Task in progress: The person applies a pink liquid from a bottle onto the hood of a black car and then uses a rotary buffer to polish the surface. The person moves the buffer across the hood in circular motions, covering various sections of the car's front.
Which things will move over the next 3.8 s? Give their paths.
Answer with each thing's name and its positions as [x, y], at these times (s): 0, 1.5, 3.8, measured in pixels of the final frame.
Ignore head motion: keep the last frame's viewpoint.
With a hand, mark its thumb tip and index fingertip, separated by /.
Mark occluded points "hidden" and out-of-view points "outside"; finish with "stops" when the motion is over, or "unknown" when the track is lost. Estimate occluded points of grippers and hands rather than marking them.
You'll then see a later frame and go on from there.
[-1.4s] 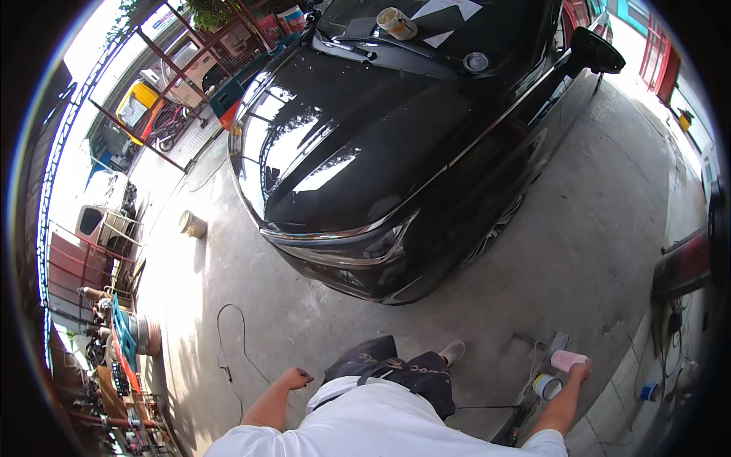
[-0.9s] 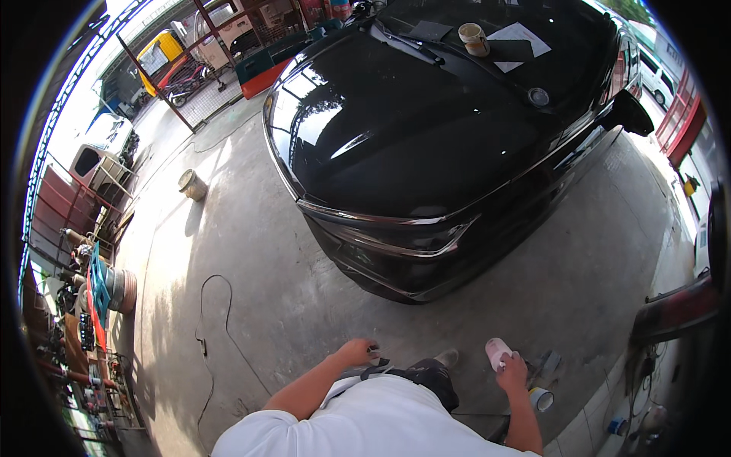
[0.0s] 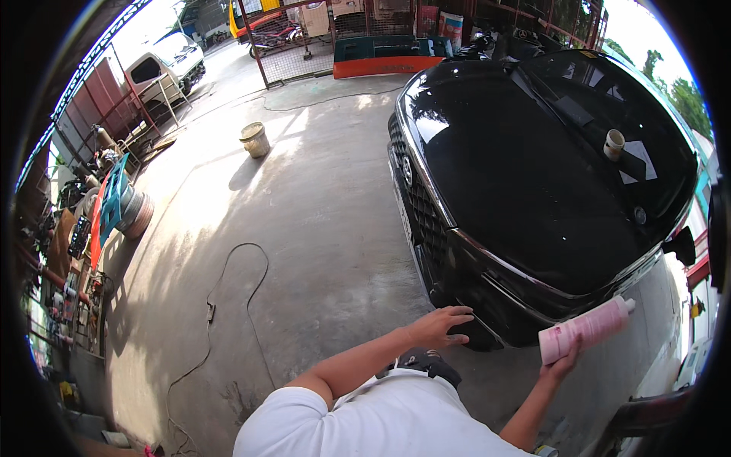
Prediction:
pink polish bottle: [585, 329] [494, 137] [596, 288]
left hand: [467, 341]/[473, 316] [272, 271]/[270, 279] [261, 201]/[260, 202]
right hand: [582, 336]/[583, 329] [487, 130]/[503, 142] [603, 261]/[603, 315]

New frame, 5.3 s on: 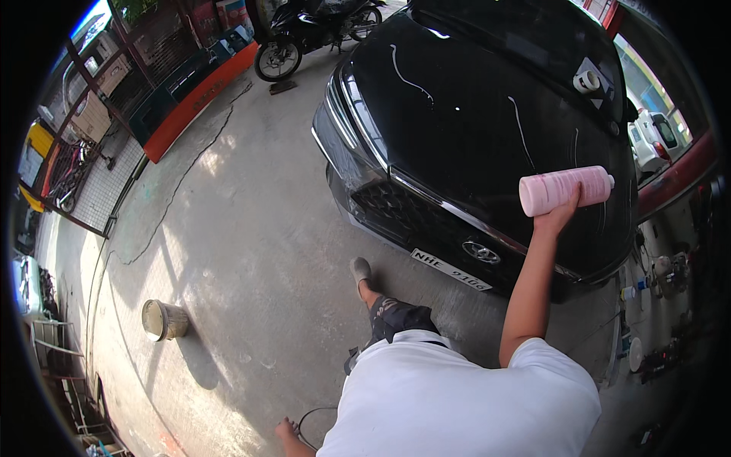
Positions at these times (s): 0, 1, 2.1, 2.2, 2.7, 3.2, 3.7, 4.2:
pink polish bottle: [565, 190] [486, 226] [550, 413] [551, 409] [589, 371] [621, 355] [625, 379] [618, 382]
teal rotary buffer with wool pad: [628, 346] [628, 346] [628, 346] [628, 346] [628, 346] [628, 346] [628, 346] [610, 340]
left hand: [285, 415]/[286, 416] [287, 314]/[287, 311] [531, 400]/[535, 389] [532, 390]/[533, 381] [576, 359]/[577, 352] [607, 354]/[612, 349] [610, 339]/[607, 333] [610, 342]/[612, 340]
right hand: [578, 184]/[570, 179] [474, 229]/[503, 213] [536, 418]/[556, 408] [541, 411]/[558, 404] [582, 372]/[594, 370] [626, 353]/[626, 362] [623, 377]/[624, 387] [611, 379]/[616, 384]

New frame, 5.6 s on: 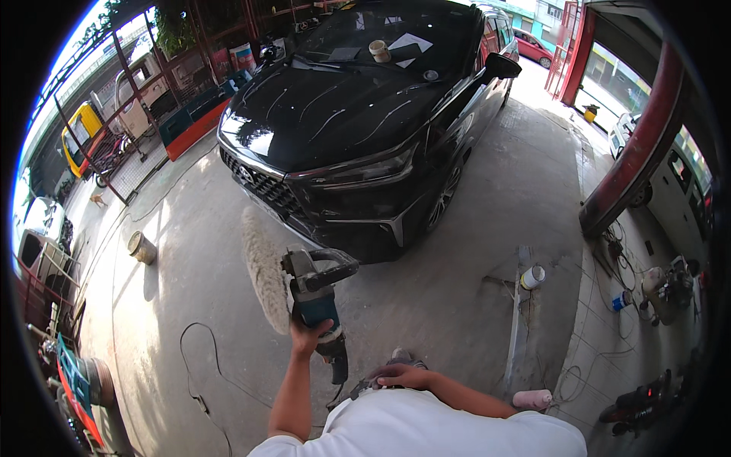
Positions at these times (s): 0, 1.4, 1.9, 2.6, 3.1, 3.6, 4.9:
teal rotary buffer with wool pad: [313, 304] [250, 152] [339, 181] [393, 121] [365, 116] [291, 136] [245, 129]
left hand: [327, 324]/[306, 300] [240, 164]/[284, 155] [328, 187]/[359, 192] [395, 121]/[413, 135] [369, 113]/[377, 131] [298, 144]/[303, 150] [245, 136]/[259, 138]

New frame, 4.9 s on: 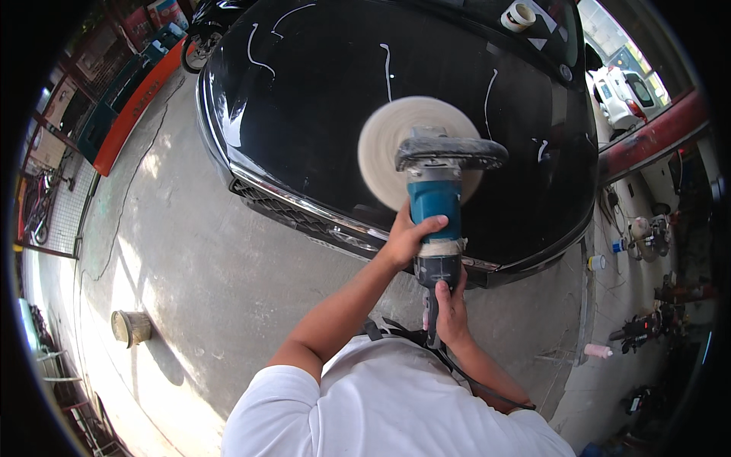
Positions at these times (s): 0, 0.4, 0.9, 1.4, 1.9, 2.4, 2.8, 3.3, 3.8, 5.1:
teal rotary buffer with wool pad: [434, 197] [292, 156] [441, 223] [563, 263] [519, 245] [322, 193] [255, 156] [412, 230] [541, 263] [280, 141]
left hand: [444, 218]/[434, 197] [287, 170]/[314, 166] [447, 244]/[443, 225] [564, 313]/[565, 275] [522, 436]/[536, 447] [303, 156]/[299, 134] [219, 125]/[232, 116] [394, 198]/[386, 168] [566, 238]/[561, 218] [218, 124]/[239, 128]
right hand: [443, 280]/[455, 259] [319, 233]/[354, 208] [455, 304]/[462, 287] [551, 319]/[529, 320] [504, 310]/[485, 310] [329, 269]/[356, 263] [276, 222]/[312, 217] [427, 304]/[437, 286] [526, 324]/[505, 326] [325, 241]/[345, 204]

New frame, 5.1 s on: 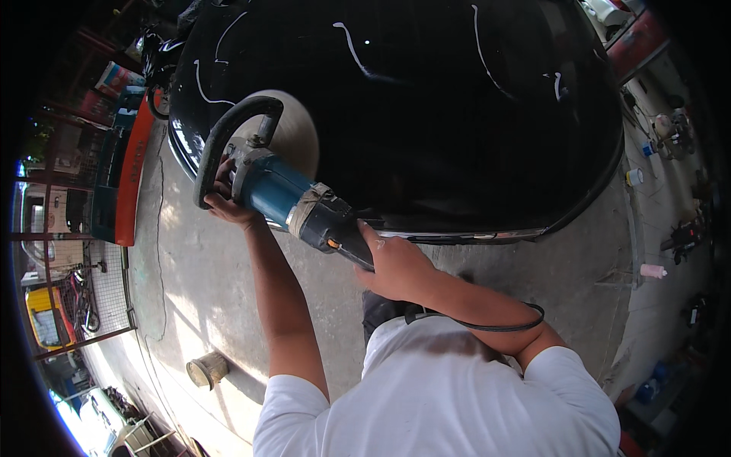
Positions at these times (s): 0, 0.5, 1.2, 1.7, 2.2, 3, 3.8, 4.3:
teal rotary buffer with wool pad: [272, 186] [474, 185] [468, 174] [251, 207] [365, 236] [454, 310] [304, 291] [437, 309]
left hand: [202, 198]/[227, 185] [425, 151]/[420, 123] [448, 136]/[437, 107] [198, 221]/[213, 204] [306, 274]/[309, 236] [434, 309]/[422, 316] [261, 284]/[261, 289] [441, 309]/[432, 300]
right hand: [360, 270]/[367, 221] [493, 291]/[505, 259] [482, 286]/[498, 260] [338, 267]/[340, 225] [457, 286]/[455, 255] [467, 347]/[472, 334] [351, 337]/[357, 317] [411, 350]/[420, 343]

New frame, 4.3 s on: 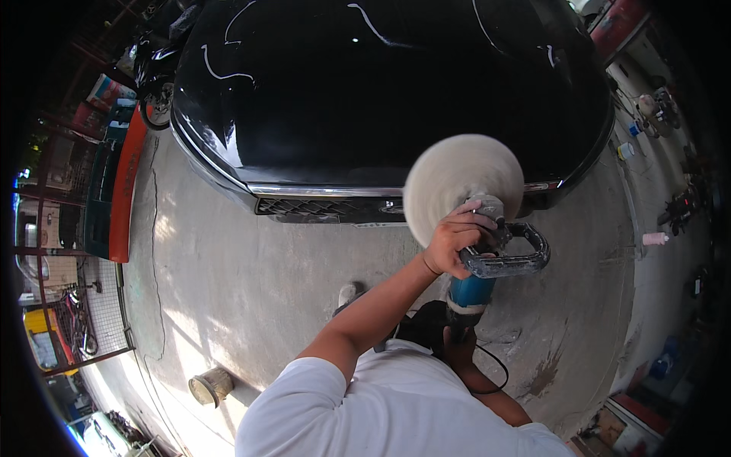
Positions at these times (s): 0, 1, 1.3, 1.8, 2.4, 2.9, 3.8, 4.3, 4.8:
teal rotary buffer with wool pad: [474, 272] [263, 250] [413, 273] [487, 266] [315, 276] [311, 261] [551, 245] [400, 264] [476, 245]
left hand: [488, 257]/[478, 249] [221, 241]/[227, 231] [408, 258]/[392, 253] [513, 248]/[504, 241] [285, 262]/[279, 262] [275, 251]/[278, 242] [583, 215]/[582, 215] [394, 227]/[387, 228] [478, 206]/[463, 196]
right hand: [445, 329]/[453, 320] [319, 307]/[321, 285] [406, 330]/[415, 316] [441, 323]/[447, 318] [339, 331]/[346, 316] [350, 321]/[356, 303] [504, 308]/[508, 307] [400, 332]/[408, 318] [492, 318]/[483, 313]

